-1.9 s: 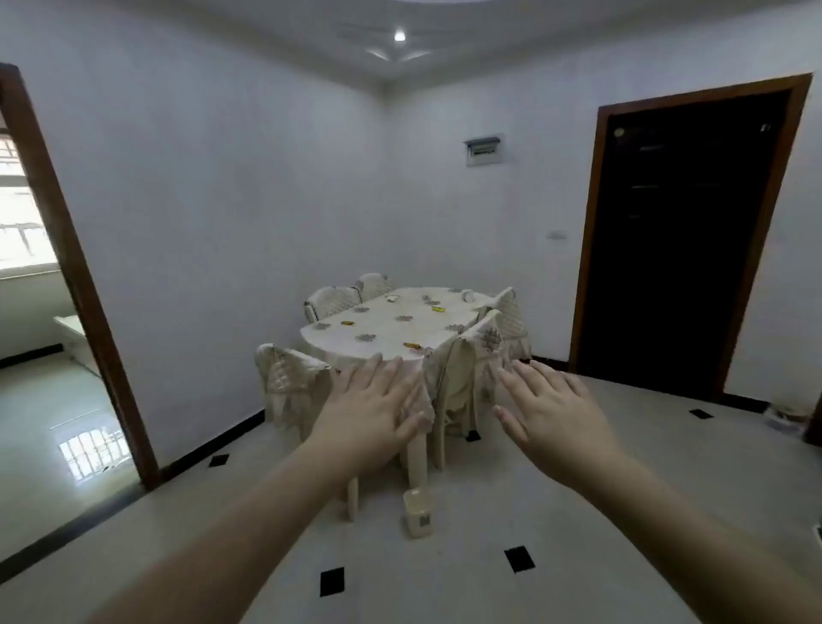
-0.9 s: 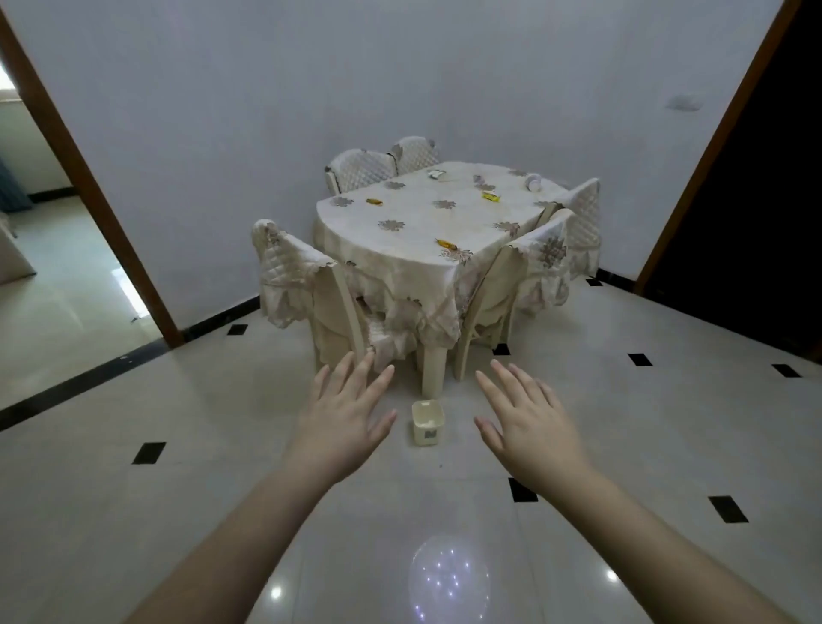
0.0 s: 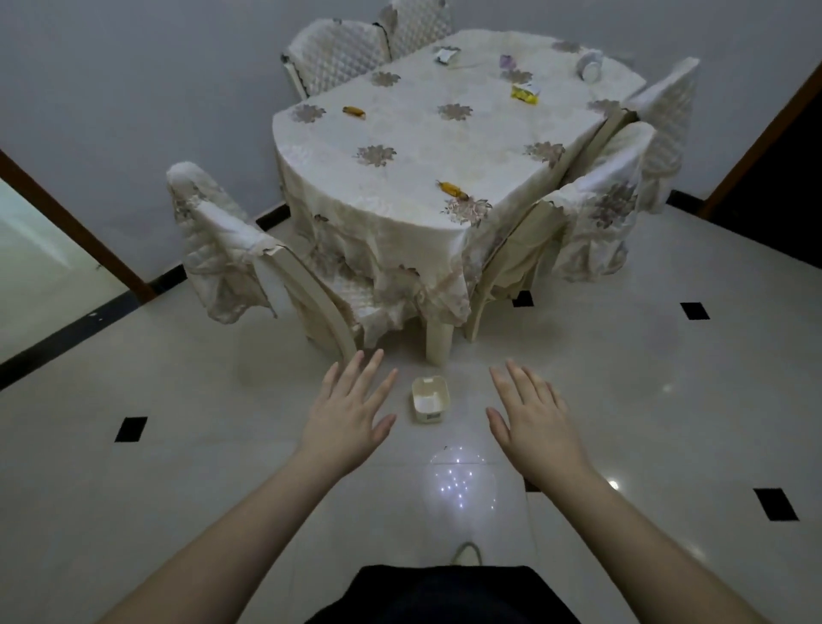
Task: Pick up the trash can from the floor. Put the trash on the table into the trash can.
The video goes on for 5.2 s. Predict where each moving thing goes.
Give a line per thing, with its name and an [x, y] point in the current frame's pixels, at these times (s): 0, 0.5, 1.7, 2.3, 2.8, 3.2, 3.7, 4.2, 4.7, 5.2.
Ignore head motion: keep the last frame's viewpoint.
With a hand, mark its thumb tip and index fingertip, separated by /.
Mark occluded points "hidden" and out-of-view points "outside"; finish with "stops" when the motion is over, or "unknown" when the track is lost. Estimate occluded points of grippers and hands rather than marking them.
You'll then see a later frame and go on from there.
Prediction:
small cream trash can: [430, 399] [430, 399] [430, 399] [434, 397] [428, 365] [422, 341] [401, 261] [403, 195] [419, 188] [395, 177]
left hand: [392, 416]/[385, 381] [378, 350]/[373, 316] [414, 384]/[402, 368] [420, 392]/[416, 383] [414, 347]/[401, 335] [409, 304]/[402, 304] [379, 224]/[371, 236] [365, 170]/[370, 185] [391, 172]/[392, 181] [367, 161]/[368, 170]
right hand: [491, 408]/[497, 366] [438, 330]/[444, 300] [447, 376]/[453, 365] [447, 396]/[442, 393] [446, 356]/[443, 352] [439, 311]/[433, 308] [419, 224]/[414, 231] [456, 161]/[447, 170] [509, 164]/[498, 170] [483, 169]/[478, 173]

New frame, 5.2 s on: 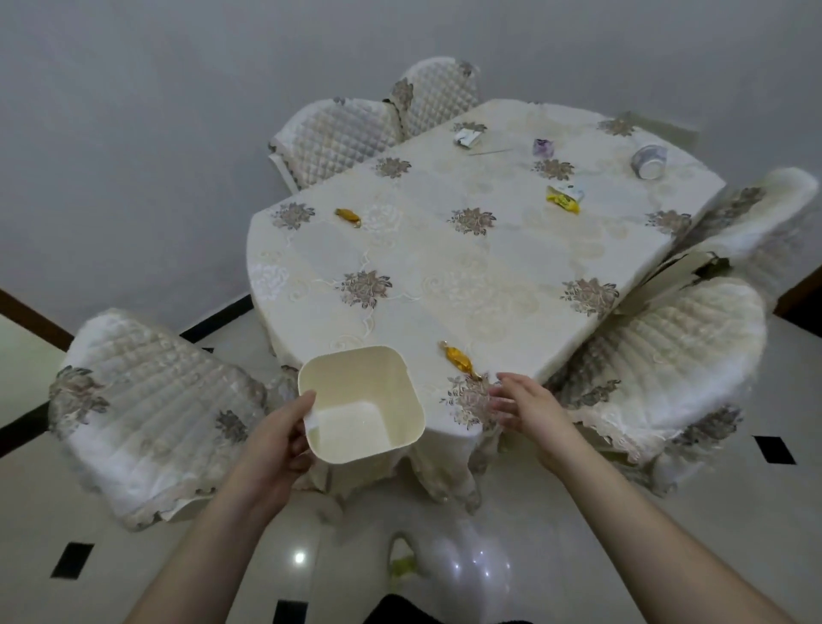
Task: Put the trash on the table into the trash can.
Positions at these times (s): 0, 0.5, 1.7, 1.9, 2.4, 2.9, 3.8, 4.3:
small cream trash can: [362, 404] [353, 341] [375, 303] [362, 304] [371, 305] [438, 273] [814, 298] outside
orange candy wrapper: [459, 359] [459, 359] [388, 345] [373, 357] [378, 360] [441, 340] [663, 356] [771, 382]
left hand: [314, 398]/[309, 425] [318, 339]/[313, 356] [342, 310]/[336, 326] [328, 312]/[322, 329] [339, 305]/[331, 322] [401, 264]/[387, 279] [727, 252]/[702, 270] outside
right hand: [502, 381]/[494, 379] [459, 354]/[469, 349] [402, 280]/[400, 275] [413, 278]/[408, 275] [445, 300]/[451, 282] [528, 314]/[543, 288] outside outside

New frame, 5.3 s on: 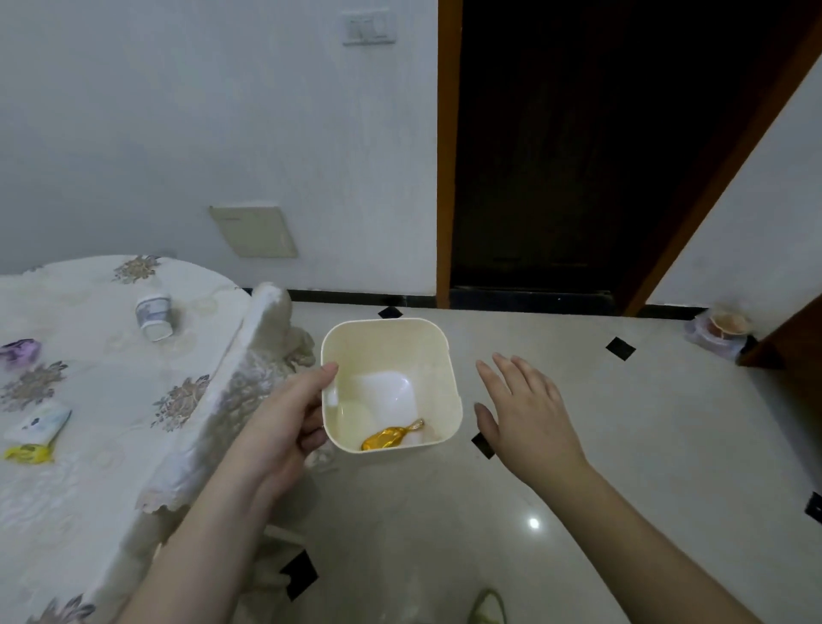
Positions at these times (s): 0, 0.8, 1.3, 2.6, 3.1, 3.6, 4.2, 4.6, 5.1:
small cream trash can: [392, 385] [234, 309] [111, 337] outside outside outside outside outside outside
orange candy wrapper: [387, 439] [247, 341] [150, 356] outside outside outside outside outside outside
yellow snack wrapper: [28, 453] [28, 453] [28, 453] [28, 453] [10, 473] outside outside outside outside
left hand: [336, 370]/[323, 393] [178, 315]/[177, 345] [38, 360]/[61, 384] outside outside outside outside outside outside
right hand: [479, 399]/[483, 357] [322, 290]/[316, 264] [216, 298]/[196, 278] [25, 457]/[14, 460] [23, 455]/[14, 463] outside outside outside/[1, 400] [18, 448]/[25, 404]

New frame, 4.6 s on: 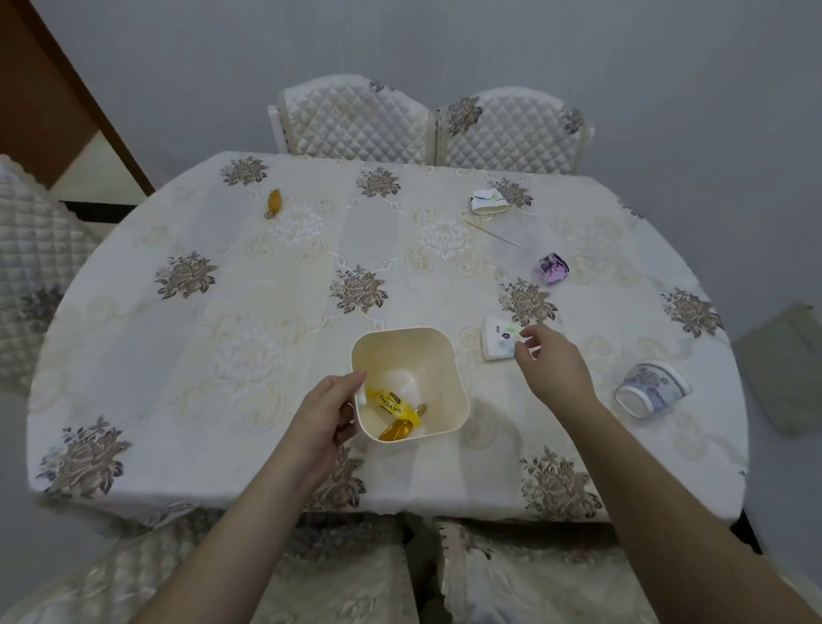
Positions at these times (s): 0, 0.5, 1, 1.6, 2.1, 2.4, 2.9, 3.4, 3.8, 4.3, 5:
small cream trash can: [410, 385] [411, 363] [391, 369] [341, 392] [249, 426] [188, 454] [110, 506] outside outside outside outside
orange candy wrapper: [397, 430] [404, 403] [385, 410] [338, 438] [242, 481] [181, 516] [101, 582] outside outside outside outside
yellow snack wrapper: [393, 404] [394, 382] [375, 390] [337, 412] [222, 443] hidden hidden hidden outside outside outside
flattened white paper cup with flower print: [503, 340] [503, 340] [485, 314] [357, 373] [229, 447] [168, 484] [77, 554] outside outside outside outside
left hand: [365, 372]/[350, 396] [368, 357]/[354, 381] [345, 365]/[335, 389] [304, 386]/[291, 407] [196, 418]/[181, 450] [126, 451]/[108, 484] [25, 510]/outside outside outside outside outside
right hand: [518, 343]/[520, 335] [474, 342]/[511, 318] [465, 328]/[494, 303] [353, 412]/[362, 331] [251, 432]/[264, 358] [254, 435]/[269, 373] [248, 483]/[264, 414] outside/[433, 572] outside outside unknown

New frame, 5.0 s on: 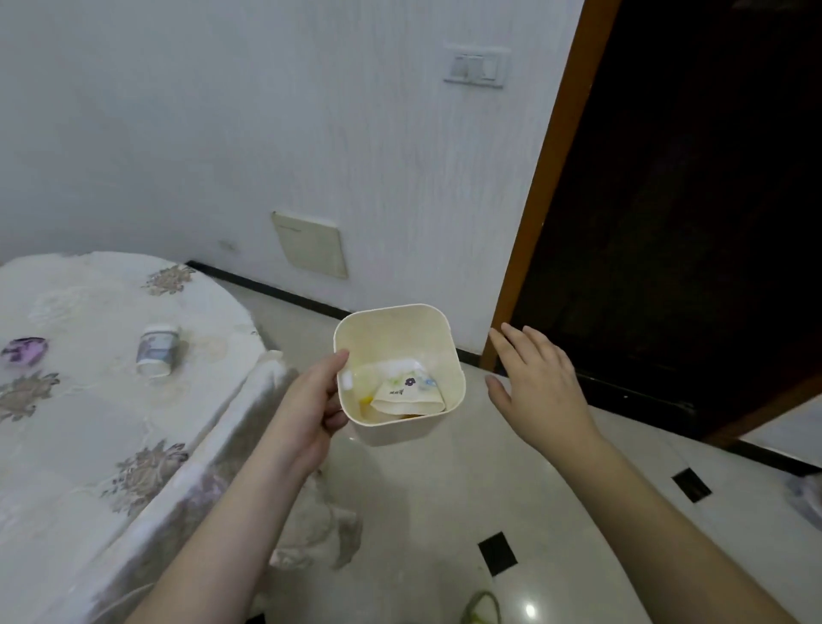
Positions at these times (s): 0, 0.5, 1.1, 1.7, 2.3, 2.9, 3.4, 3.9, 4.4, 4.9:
small cream trash can: [399, 369] [438, 301] [345, 238] [271, 196] [191, 236] [111, 310] [107, 354] [123, 342] [117, 330] [122, 314]
orange candy wrapper: [408, 417] [448, 337] [357, 265] [292, 214] [225, 245] [154, 304] [149, 337] [161, 326] [158, 319] [161, 305]
yellow snack wrapper: [367, 401] [411, 325] [328, 255] [265, 214] [199, 262] [119, 320] [129, 359] [147, 346] [144, 337] [144, 322]
flattened white paper cup with flower print: [408, 391] [442, 317] [354, 248] [282, 204] [207, 237] [127, 302] [119, 346] [136, 334] [134, 325] [139, 310]
blue-gray patterned paper cup: [157, 351] [157, 351] [157, 351] [157, 351] [157, 351] [157, 351] [157, 351] [155, 349] [50, 261] [93, 302]
left hand: [347, 358]/[334, 387] [395, 291]/[387, 319] [310, 231]/[313, 250] [243, 197]/[246, 216] [166, 238]/[178, 258] [84, 330]/[107, 325] [102, 386]/[123, 362] [121, 354]/[149, 362] [116, 354]/[137, 342] [113, 322]/[138, 339]
right hand: [488, 377]/[497, 333] [506, 307]/[506, 274] [414, 229]/[409, 205] [337, 198]/[325, 181] [230, 215]/[203, 204] [150, 295]/[108, 296] [170, 341]/[121, 359] [167, 337]/[127, 360] [60, 256]/[28, 262] [111, 292]/[50, 312]

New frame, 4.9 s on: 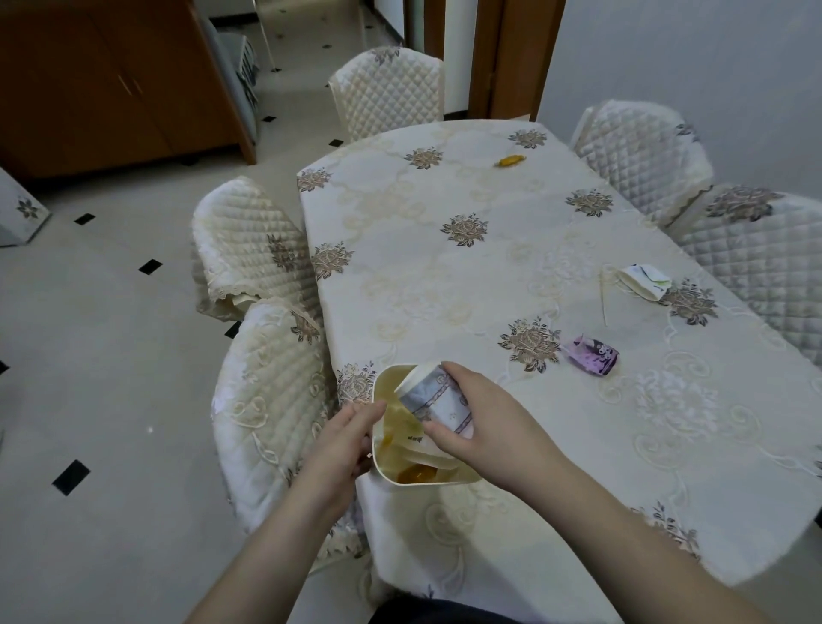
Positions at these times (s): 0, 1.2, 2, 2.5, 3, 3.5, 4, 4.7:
small cream trash can: [424, 425] [476, 406] [567, 382] [560, 384] [577, 393] [577, 410] [567, 430] [701, 469]
orange candy wrapper: [416, 475] [462, 452] [571, 421] [569, 424] [571, 437] [561, 463] [612, 487] [700, 527]
yellow snack wrapper: [388, 440] [435, 410] [534, 389] [531, 394] [544, 405] hidden hidden hidden
flattened white paper cup with flower print: [421, 445] [492, 445] [596, 406] [591, 407] [598, 424] hidden hidden [721, 521]
blue-gray patterned paper cup: [437, 400] [469, 409] [565, 380] [561, 384] [573, 395] [569, 409] [559, 433] [695, 471]
purple wrapper: [592, 356] [592, 356] [592, 356] [582, 356] [622, 354] [584, 447] [538, 473] [653, 503]
left hand: [388, 406]/[375, 423] [436, 381]/[416, 396] [530, 370]/[515, 391] [529, 374]/[511, 392] [537, 377]/[525, 400] [534, 390]/[520, 411] [521, 404]/[505, 423] [654, 426]/[621, 439]
right hand: [423, 421]/[440, 357] [607, 414]/[627, 385] [602, 372]/[596, 335] [590, 362]/[587, 355] [633, 369]/[634, 357] [586, 431]/[580, 423] [610, 429]/[604, 402] outside

